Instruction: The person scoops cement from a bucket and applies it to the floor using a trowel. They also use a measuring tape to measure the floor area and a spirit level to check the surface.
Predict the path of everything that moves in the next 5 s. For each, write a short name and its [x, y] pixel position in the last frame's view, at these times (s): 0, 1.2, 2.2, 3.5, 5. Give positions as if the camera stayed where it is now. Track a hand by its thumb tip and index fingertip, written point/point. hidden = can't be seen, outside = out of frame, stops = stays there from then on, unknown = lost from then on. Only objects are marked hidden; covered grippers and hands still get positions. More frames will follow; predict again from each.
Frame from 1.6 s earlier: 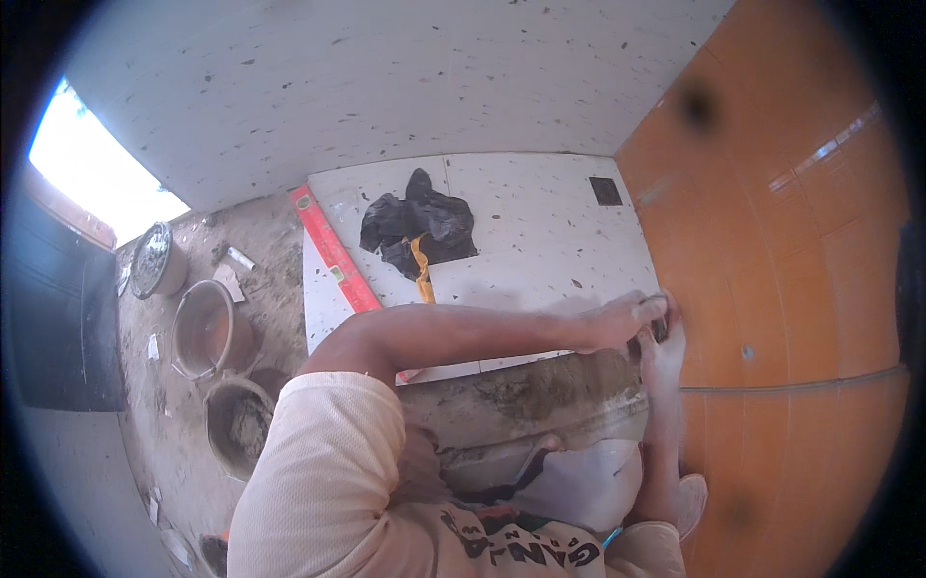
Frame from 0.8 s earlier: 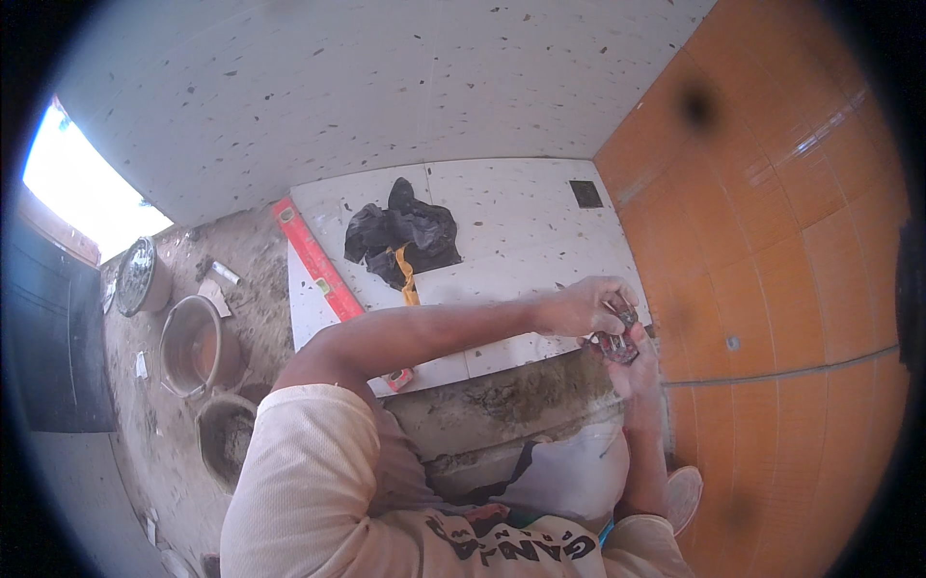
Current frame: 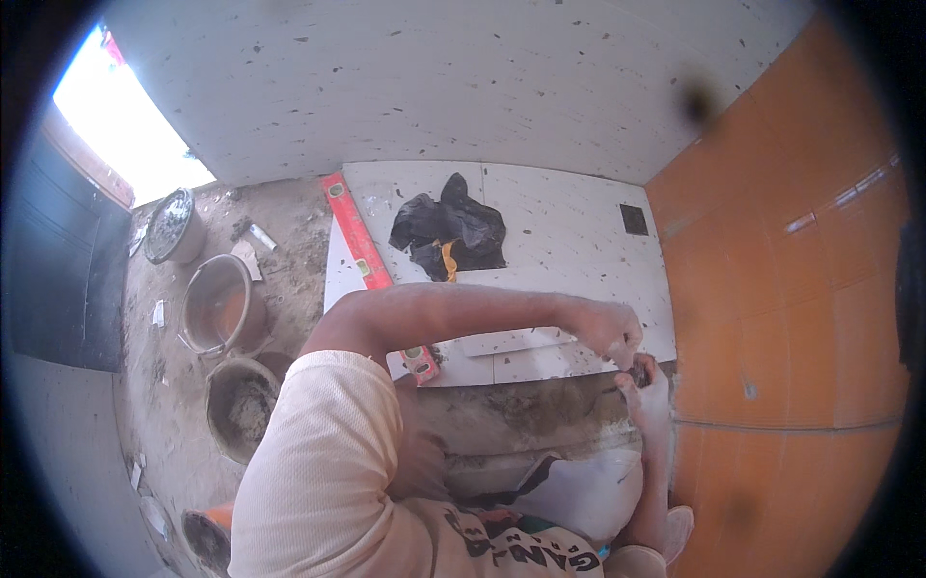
round grey and red tape measure with wrist strap: [639, 374] [678, 436] [663, 209] [675, 163] [666, 163]
left hand: [620, 366]/[612, 360] [327, 140]/[328, 133] [367, 175]/[368, 176] [371, 176]/[371, 177] [367, 171]/[367, 171]
right hand: [620, 375]/[629, 364] [706, 431]/[703, 440] [662, 165]/[673, 189] [660, 113]/[675, 135] [656, 116]/[667, 137]

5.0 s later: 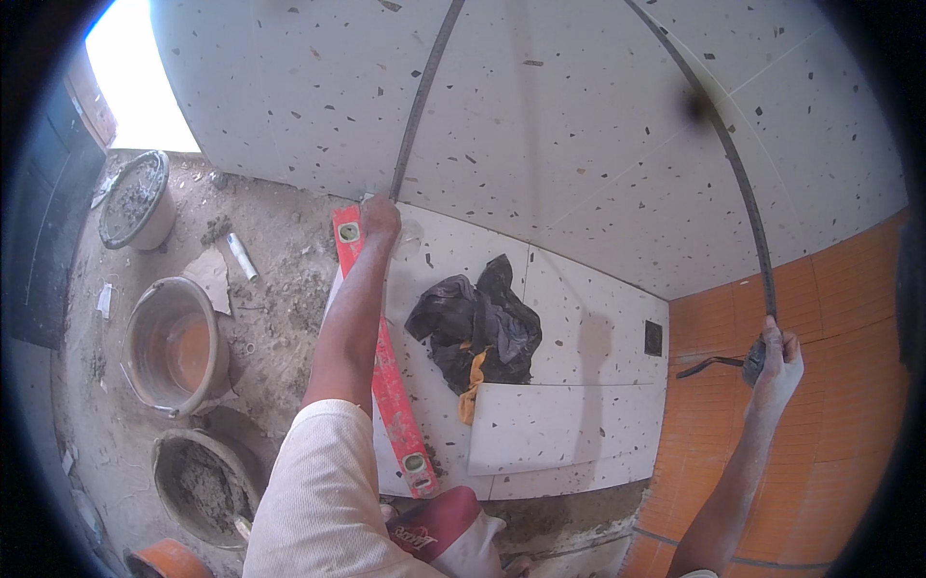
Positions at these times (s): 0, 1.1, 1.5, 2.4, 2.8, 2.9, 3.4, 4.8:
round grey and red tape measure with wrist strap: [754, 363] [754, 382] [792, 488] [712, 477] [701, 430] [701, 427] [696, 420] [691, 414]
left hand: [389, 205]/[389, 203] [392, 208]/[389, 208] [497, 217]/[499, 209] [638, 300]/[634, 299] [640, 294]/[633, 291] stops
right hand: [773, 321]/[771, 344] [779, 342]/[775, 364] [813, 461]/[803, 482] [741, 454]/[732, 462] [737, 406]/[729, 419] [737, 404]/[729, 416] [734, 398]/[726, 411] [730, 394]/[720, 407]

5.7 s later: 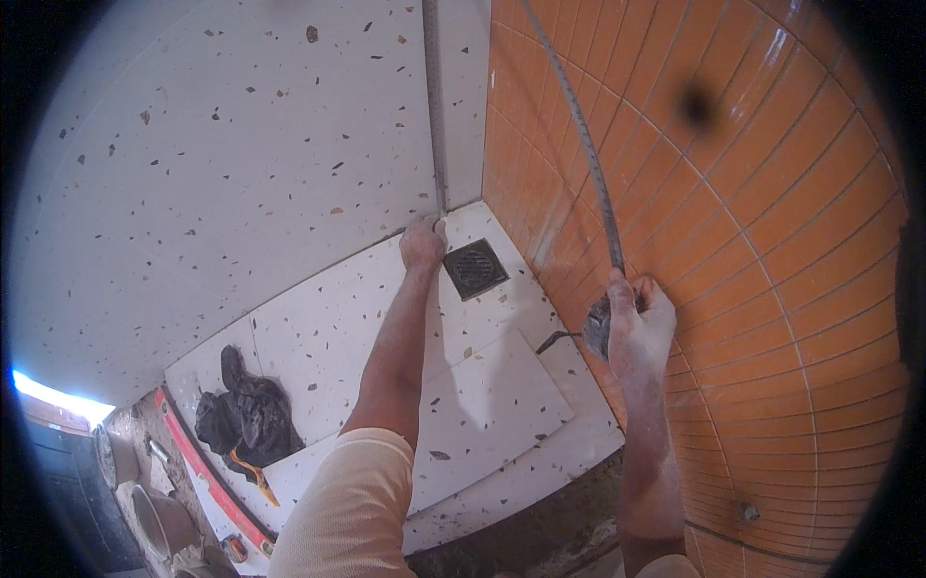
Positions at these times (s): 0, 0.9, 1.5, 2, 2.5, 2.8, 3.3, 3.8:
round grey and red tape measure with wrist strap: [600, 328] [647, 376] outside outside outside [315, 549] [262, 479] [256, 509]
left hand: [441, 224]/[435, 219] [414, 314]/[397, 294] [437, 379]/[439, 349] outside outside/[496, 577] [340, 531]/[334, 527] [285, 473]/[260, 456] [182, 564]/[170, 553]
right hand: [613, 275]/[622, 309] [664, 326]/[662, 354] outside/[690, 564] outside outside outside outside outside

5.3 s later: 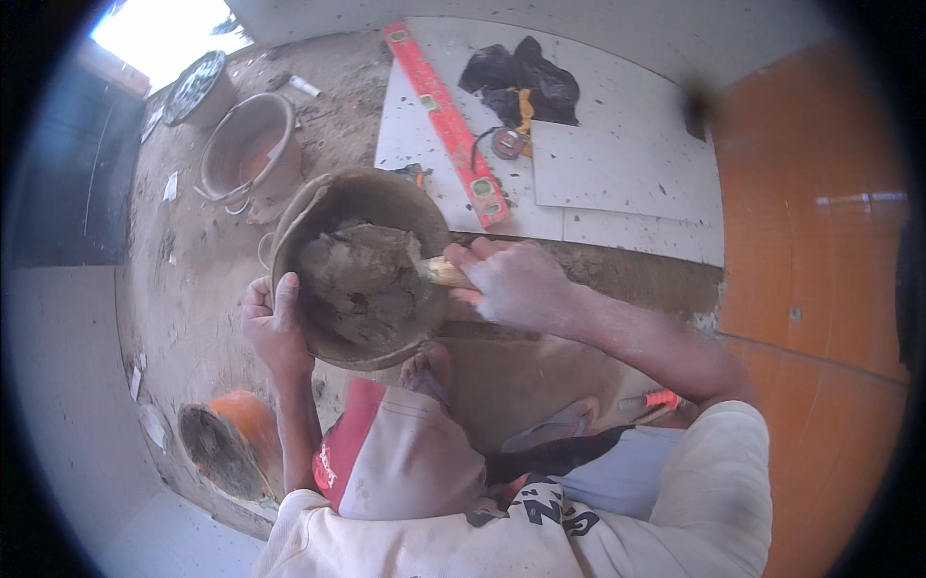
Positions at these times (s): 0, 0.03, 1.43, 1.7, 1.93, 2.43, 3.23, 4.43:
olive-brown bucket of cement mortar: [362, 269] [372, 267] [496, 288] [494, 289] [487, 287] [467, 284] [456, 279] [407, 274]
wooden-handled trowel: [417, 260] [433, 262] [564, 306] [585, 318] [545, 334] [559, 344] [721, 320] [718, 333]
left hand: [289, 275]/[289, 277] [300, 271]/[299, 273] [447, 254]/[439, 268] [448, 252]/[441, 266] [442, 252]/[438, 263] [415, 248]/[414, 262] [395, 239]/[397, 256] [346, 248]/[347, 250]
right hand: [463, 300]/[461, 262] [479, 299]/[477, 262] [581, 344]/[585, 315] [597, 347]/[600, 327] [549, 365]/[547, 350] [578, 382]/[575, 354] [716, 349]/[723, 334] [706, 349]/[702, 355]

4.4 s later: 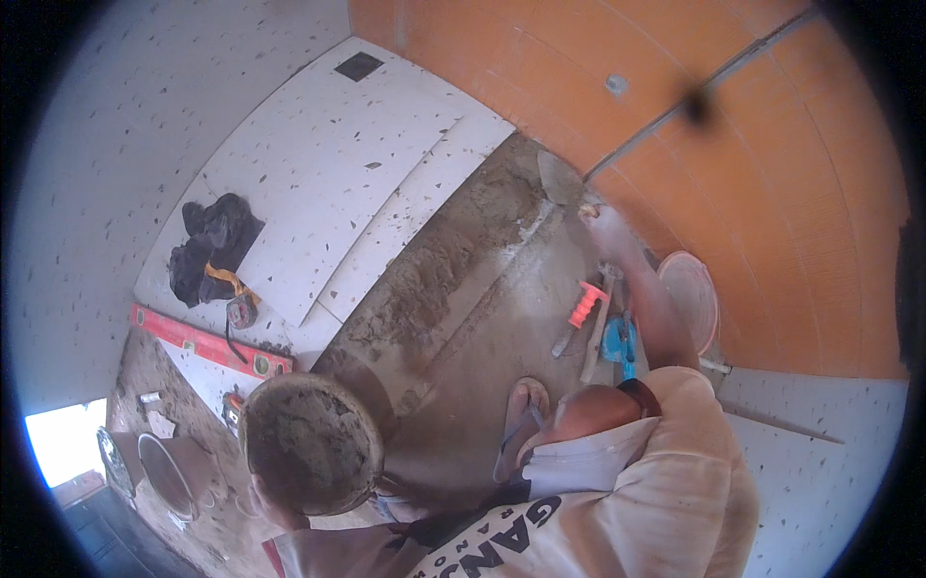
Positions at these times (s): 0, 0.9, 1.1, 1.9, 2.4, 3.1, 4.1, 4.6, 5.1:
wooden-handled trowel: [572, 195] [539, 232] [542, 230] [557, 198] [562, 196] [568, 217] [556, 183] [552, 196] [529, 240]
right hand: [583, 214]/[590, 219] [554, 242]/[551, 257] [556, 248]/[563, 255] [567, 214]/[575, 219] [572, 207]/[580, 220] [584, 228]/[583, 244] [569, 197]/[579, 202] [561, 201]/[565, 215] [548, 249]/[557, 262]

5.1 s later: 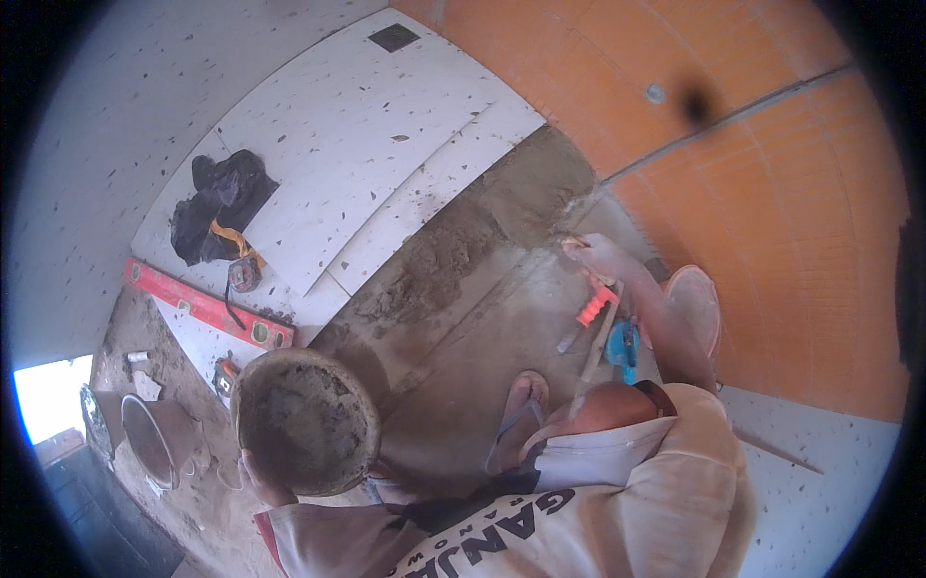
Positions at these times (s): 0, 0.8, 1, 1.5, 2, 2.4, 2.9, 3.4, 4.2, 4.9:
wooden-handled trowel: [548, 234] [564, 192] [576, 180] [572, 196] [551, 169] [545, 208] [546, 256] [577, 228] [536, 266] [523, 275]
right hand: [567, 245]/[574, 260] [578, 208]/[590, 208] [586, 193]/[597, 196] [572, 200]/[562, 213] [551, 176]/[548, 193] [554, 218]/[560, 239] [558, 275]/[563, 286] [591, 247]/[605, 244] [549, 280]/[552, 296] [540, 289]/[547, 299]

